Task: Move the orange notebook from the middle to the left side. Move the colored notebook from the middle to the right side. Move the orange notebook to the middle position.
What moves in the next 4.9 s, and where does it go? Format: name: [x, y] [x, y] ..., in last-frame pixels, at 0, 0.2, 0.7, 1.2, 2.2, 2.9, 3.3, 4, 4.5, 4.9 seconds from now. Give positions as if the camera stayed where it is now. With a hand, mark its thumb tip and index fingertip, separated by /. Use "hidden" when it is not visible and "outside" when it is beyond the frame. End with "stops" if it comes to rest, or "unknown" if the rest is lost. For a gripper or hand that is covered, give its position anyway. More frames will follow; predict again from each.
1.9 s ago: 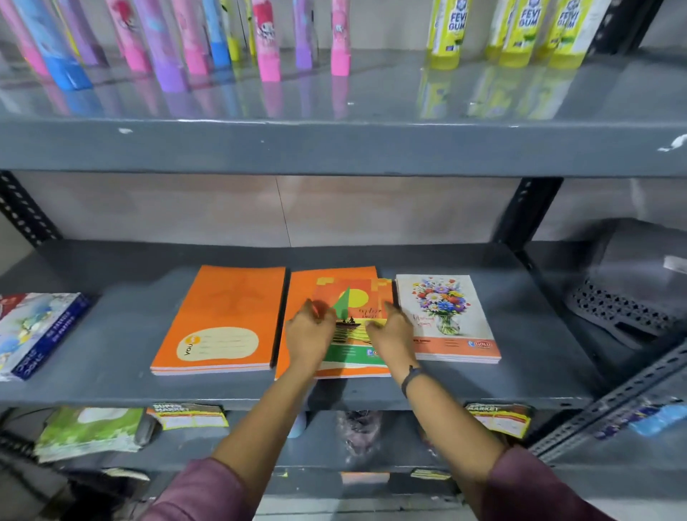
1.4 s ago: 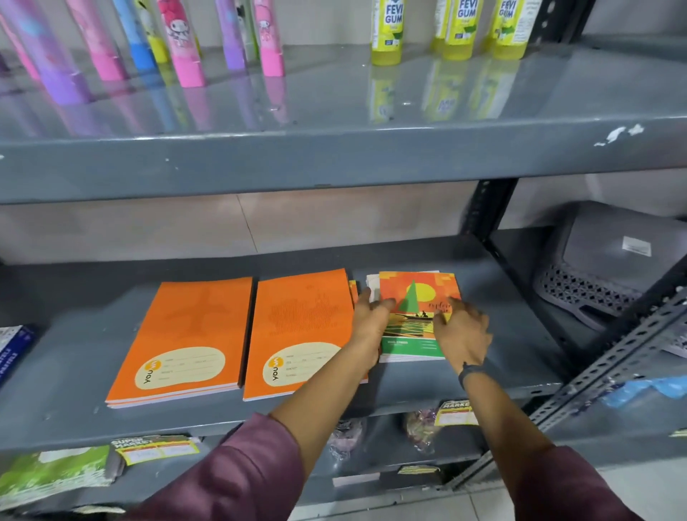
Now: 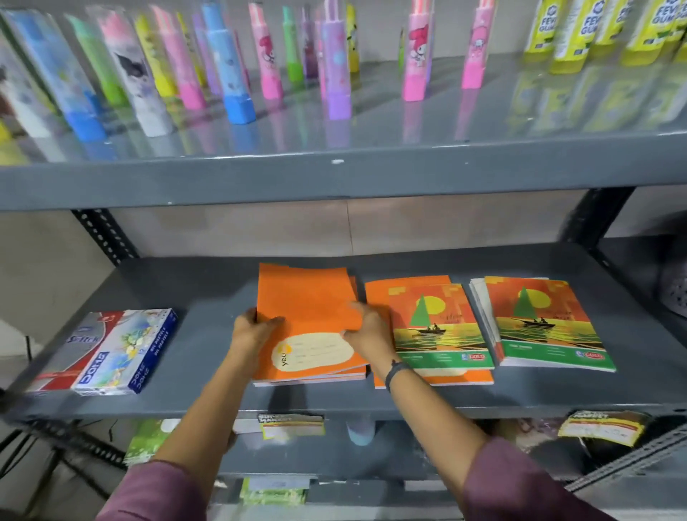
sailboat cover notebook: [437, 323] [437, 323] [432, 326] [512, 302] [552, 319] [552, 319] [552, 319] [552, 319] hidden hidden
orange notebook: [392, 312] [392, 312] [392, 312] [392, 312] [420, 327] [312, 329] [303, 332] stops
sailboat cover notebook: hidden hidden hidden hidden hidden [428, 327] [424, 326] [472, 304] [545, 318] [548, 316]
left hand: [280, 321]/[274, 315] [261, 333]/[256, 330] [403, 324]/[394, 313] [466, 288]/[481, 294] [396, 311]/[380, 297] [267, 323]/[265, 309] [343, 307]/[342, 288] [421, 296]/[431, 296] [464, 296]/[475, 293] [488, 267]/[525, 284]
right hand: [345, 332]/[349, 303] [339, 340]/[338, 313] [447, 329]/[458, 315] [530, 296]/[533, 288] [452, 335]/[459, 311] [337, 323]/[350, 302] [420, 324]/[437, 309] [495, 297]/[510, 287] [618, 283]/[595, 293] [587, 257]/[552, 280]

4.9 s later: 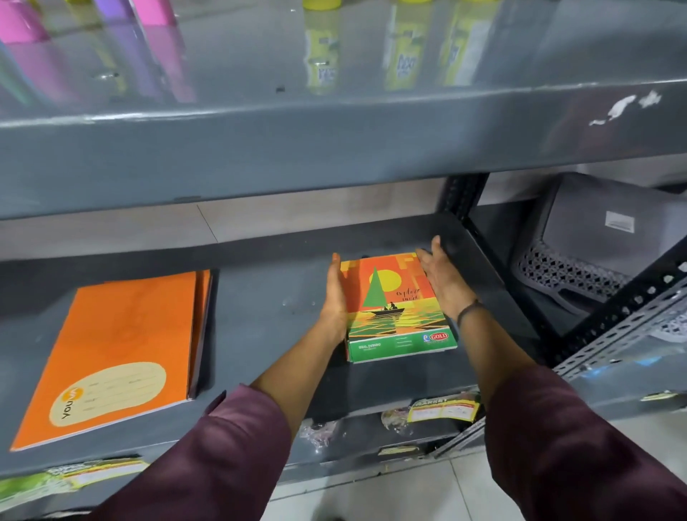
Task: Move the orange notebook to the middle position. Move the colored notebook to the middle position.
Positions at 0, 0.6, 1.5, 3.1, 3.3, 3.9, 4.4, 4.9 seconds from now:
orange notebook: [118, 352] [118, 352] [118, 352] [134, 347] [118, 352] [128, 339] [124, 342] [110, 347]
sailboat cover notebook: [395, 304] [393, 308] [388, 298] [351, 307] stops
stack of small notebooks with floral cover: hidden hidden [394, 347] [354, 345] stops
stack of orange notebooks: hidden hidden hidden [78, 427] [55, 435] [92, 417] [93, 417] [73, 426]
left hand: [333, 255]/[372, 271] [365, 301]/[368, 302] [364, 361]/[348, 334] outside/[75, 321] [15, 332]/[83, 343] [83, 433]/[81, 385] [81, 420]/[73, 392] [46, 369]/[67, 357]
right hand: [436, 236]/[414, 258] [441, 288]/[422, 280] [433, 357]/[438, 329] [213, 303]/[217, 308] [183, 314]/[203, 309] [154, 421]/[197, 365] [161, 416]/[196, 380] [146, 367]/[158, 352]

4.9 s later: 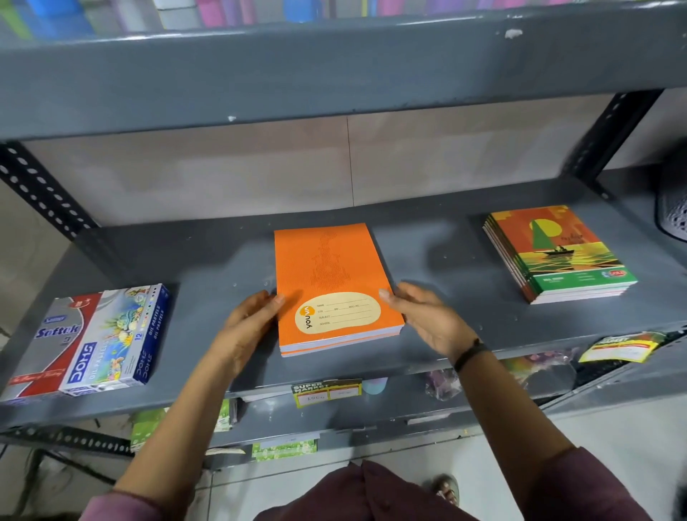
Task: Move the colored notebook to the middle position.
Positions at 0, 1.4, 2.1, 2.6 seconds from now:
orange notebook: [334, 284] [381, 277] stops
sailboat cover notebook: [558, 248] [584, 242] [547, 245] [512, 251]
stack of small notebooks with floral cover: [558, 285] [563, 289] [550, 292] [515, 298]
stack of orange notebooks: [339, 343] [385, 338] stops
left hand: [289, 300]/[278, 297] [524, 284]/[512, 269] [501, 288]/[489, 272] [465, 292]/[456, 275]
right hand: [379, 299]/[371, 290] [574, 256]/[570, 242] [570, 261]/[566, 257] [535, 266]/[525, 262]

